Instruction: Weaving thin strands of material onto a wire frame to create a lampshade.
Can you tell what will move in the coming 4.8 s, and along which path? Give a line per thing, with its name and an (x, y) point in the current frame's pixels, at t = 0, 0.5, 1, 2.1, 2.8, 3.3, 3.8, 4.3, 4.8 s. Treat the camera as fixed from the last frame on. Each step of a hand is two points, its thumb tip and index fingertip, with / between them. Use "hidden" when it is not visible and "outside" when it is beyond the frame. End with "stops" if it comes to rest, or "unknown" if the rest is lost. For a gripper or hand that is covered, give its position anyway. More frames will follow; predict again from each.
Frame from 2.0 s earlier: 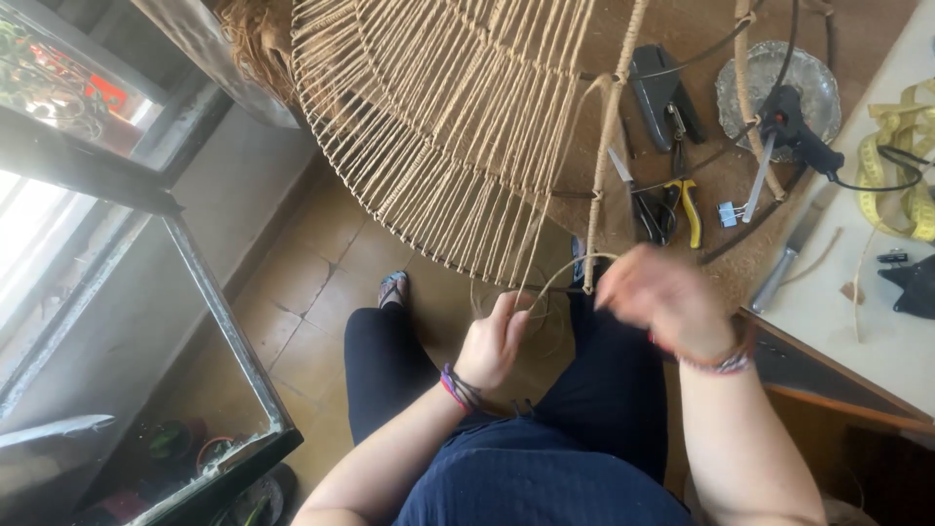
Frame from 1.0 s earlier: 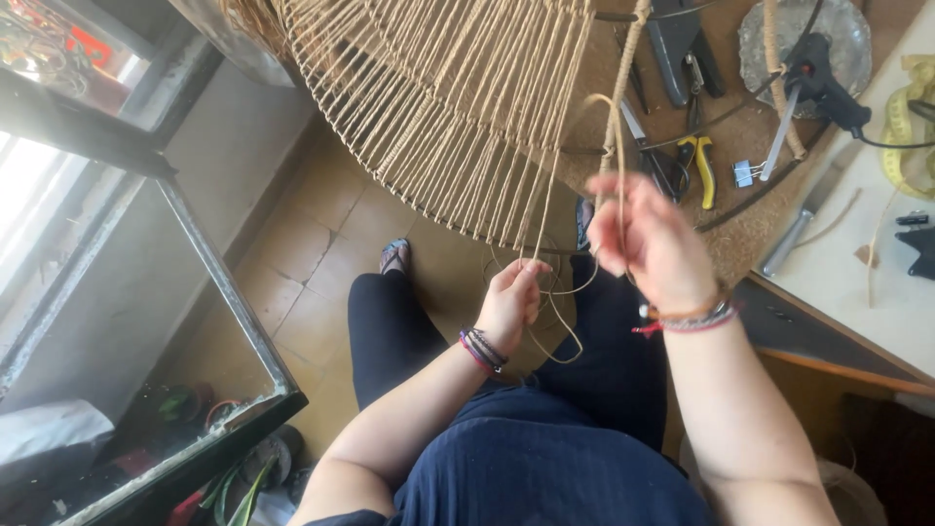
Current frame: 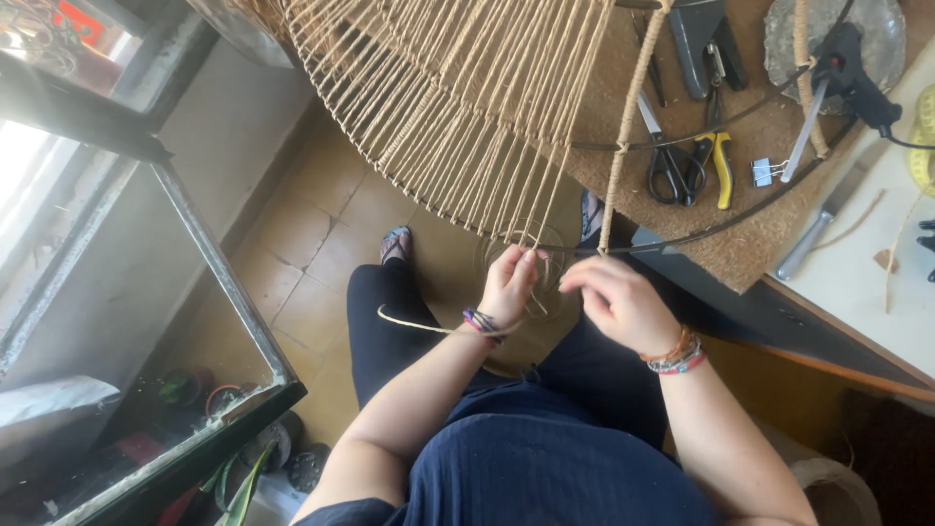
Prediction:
thin tan weaving cord: (523, 270) (533, 237) (539, 312) (546, 274) (537, 277) (553, 284) (552, 282) (551, 287) (571, 282)
left hand: (532, 251)/(545, 257) (570, 195)/(568, 209) (534, 335)/(535, 345) (546, 288)/(534, 330) (540, 292)/(545, 322) (547, 305)/(523, 312) (534, 298)/(519, 298) (540, 300)/(528, 327) (542, 310)/(515, 310)
right hand: (584, 286)/(560, 288) (551, 227)/(550, 224) (538, 337)/(532, 340) (574, 348)/(577, 358) (565, 340)/(567, 352) (565, 308)/(549, 287) (572, 313)/(545, 318) (558, 341)/(551, 337) (601, 295)/(562, 295)

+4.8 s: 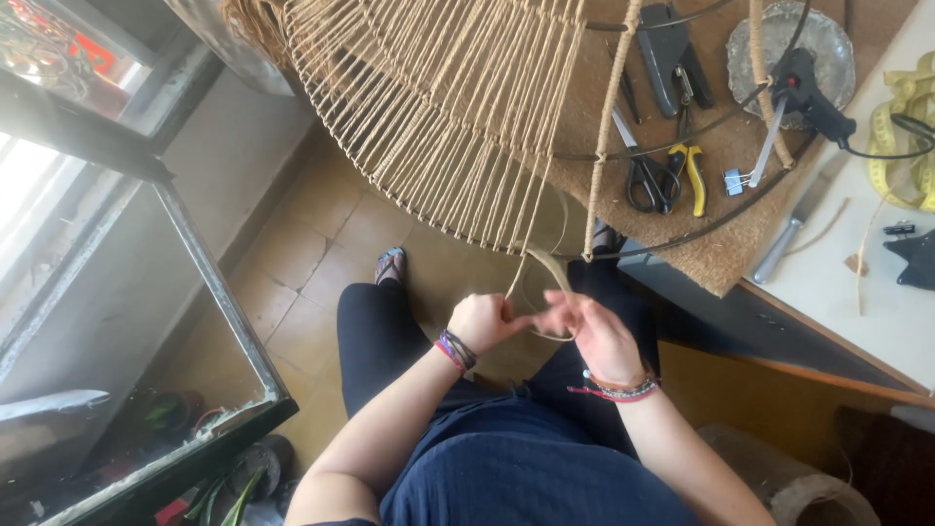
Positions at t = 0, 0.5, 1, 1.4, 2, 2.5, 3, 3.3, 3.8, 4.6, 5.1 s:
thin tan weaving cord: (558, 292) (524, 307) (538, 299) (526, 292) (535, 304) (531, 193) (561, 152) (563, 152) (569, 134) (619, 252) (568, 310)
left hand: (532, 321)/(507, 322) (522, 306)/(527, 313) (530, 311)/(534, 324) (521, 313)/(511, 312) (505, 297)/(515, 311) (528, 186)/(523, 171) (529, 168)/(520, 139) (531, 184)/(518, 146) (526, 305)/(525, 276) (522, 273)/(534, 290) (531, 266)/(549, 292)
right hand: (585, 301)/(549, 302) (537, 348)/(538, 353) (550, 352)/(558, 358) (542, 320)/(530, 324) (562, 360)/(557, 351) (575, 235)/(562, 226) (562, 130)/(561, 132) (560, 128)/(561, 135) (563, 143)/(563, 138) (649, 317)/(620, 330) (562, 356)/(577, 361)

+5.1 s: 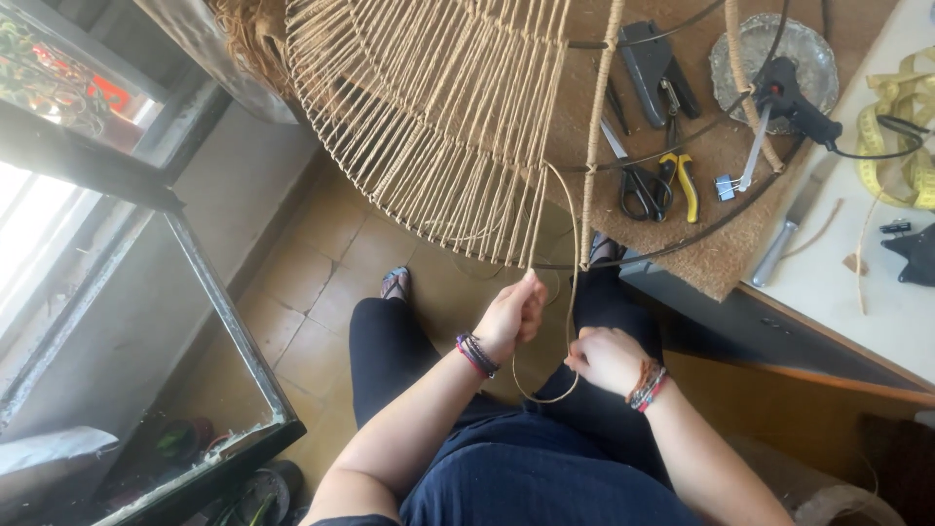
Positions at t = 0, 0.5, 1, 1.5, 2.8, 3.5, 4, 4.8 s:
thin tan weaving cord: (570, 314) (598, 287) (555, 283) (566, 277) (540, 289) (548, 280) (566, 298) (555, 288)
left hand: (531, 272)/(550, 297) (529, 275)/(546, 288) (540, 267)/(569, 281) (545, 292)/(535, 288) (530, 278)/(545, 319) (539, 281)/(552, 309) (552, 299)/(534, 324) (546, 302)/(531, 319)
right hand: (567, 362)/(582, 366) (557, 168)/(549, 192) (574, 299)/(581, 333) (572, 302)/(558, 310) (576, 345)/(571, 347) (558, 334)/(558, 347) (572, 321)/(554, 310) (575, 309)/(557, 282)

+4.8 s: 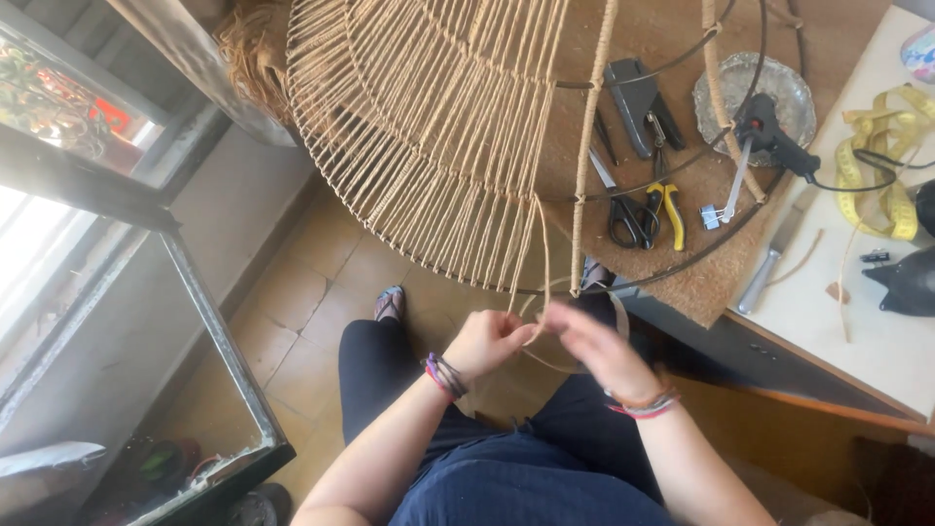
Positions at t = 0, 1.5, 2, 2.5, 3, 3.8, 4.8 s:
thin tan weaving cord: (544, 314) (545, 332) (537, 329) (528, 272) (547, 336) (557, 345) (548, 330)
left hand: (534, 328)/(520, 344) (514, 294)/(532, 298) (518, 297)/(534, 301) (530, 248)/(522, 243) (493, 303)/(511, 298) (544, 349)/(516, 350) (539, 339)/(520, 367)
right hand: (563, 335)/(545, 308) (562, 328)/(551, 332) (552, 344)/(556, 351) (539, 277)/(536, 266) (521, 347)/(520, 356) (573, 349)/(553, 319) (554, 385)/(555, 382)

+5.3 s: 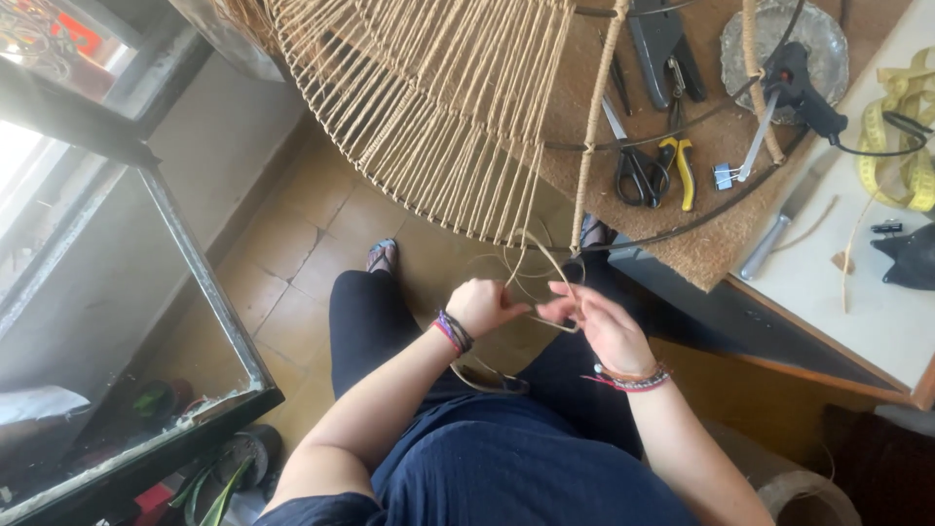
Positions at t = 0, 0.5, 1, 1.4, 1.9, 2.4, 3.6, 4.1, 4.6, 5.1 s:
thin tan weaving cord: (562, 292) (530, 306) (527, 287) (534, 289) (555, 282) (525, 283) (533, 196) (553, 132) (587, 102) (578, 332)
left hand: (526, 306)/(503, 306) (521, 292)/(530, 308) (523, 289)/(514, 327) (525, 290)/(512, 328) (524, 306)/(501, 306) (526, 302)/(520, 302) (529, 141)/(522, 133) (526, 148)/(512, 124) (538, 330)/(543, 318) (521, 259)/(531, 277)
right hand: (585, 299)/(551, 282) (547, 344)/(547, 354) (555, 353)/(554, 352) (555, 340)/(551, 341) (573, 300)/(549, 276) (545, 321)/(528, 317) (577, 113)/(569, 104) (554, 108)/(555, 113) (576, 107)/(561, 122) (595, 421)/(577, 423)

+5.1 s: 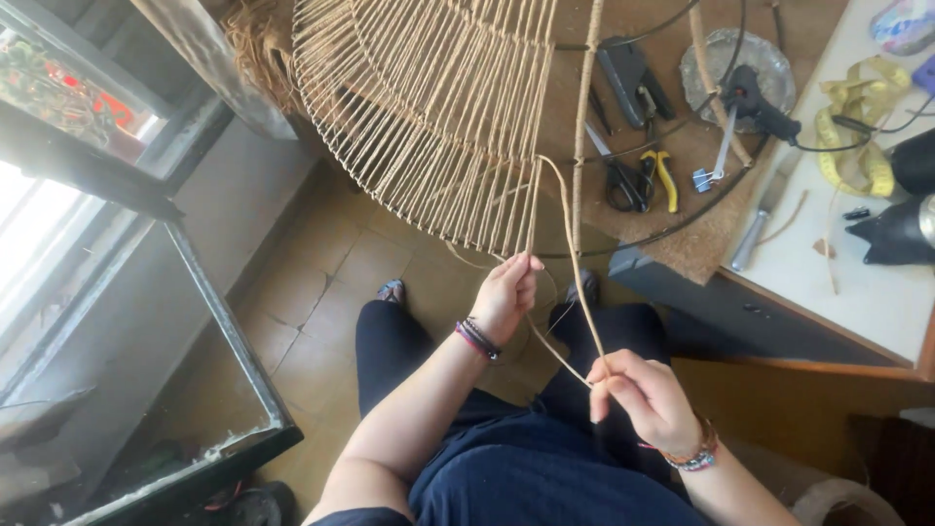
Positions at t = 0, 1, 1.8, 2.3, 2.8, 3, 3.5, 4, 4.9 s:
thin tan weaving cord: (584, 307) (574, 213) (613, 215) (558, 249) (552, 278) (581, 202) (578, 215) (577, 251) (555, 192)
left hand: (526, 254)/(536, 269) (553, 258)/(535, 273) (575, 235)/(565, 259) (559, 196)/(571, 218) (530, 179)/(535, 226) (563, 214)/(535, 244) (573, 182)/(560, 220) (532, 174)/(537, 178) (534, 169)/(543, 180)
right hand: (609, 375)/(593, 382) (587, 184)/(554, 184) (625, 142)/(590, 158) (556, 276)/(557, 277) (583, 343)/(583, 352) (625, 130)/(570, 149) (589, 185)/(576, 205) (602, 276)/(598, 281) (570, 156)/(543, 171)

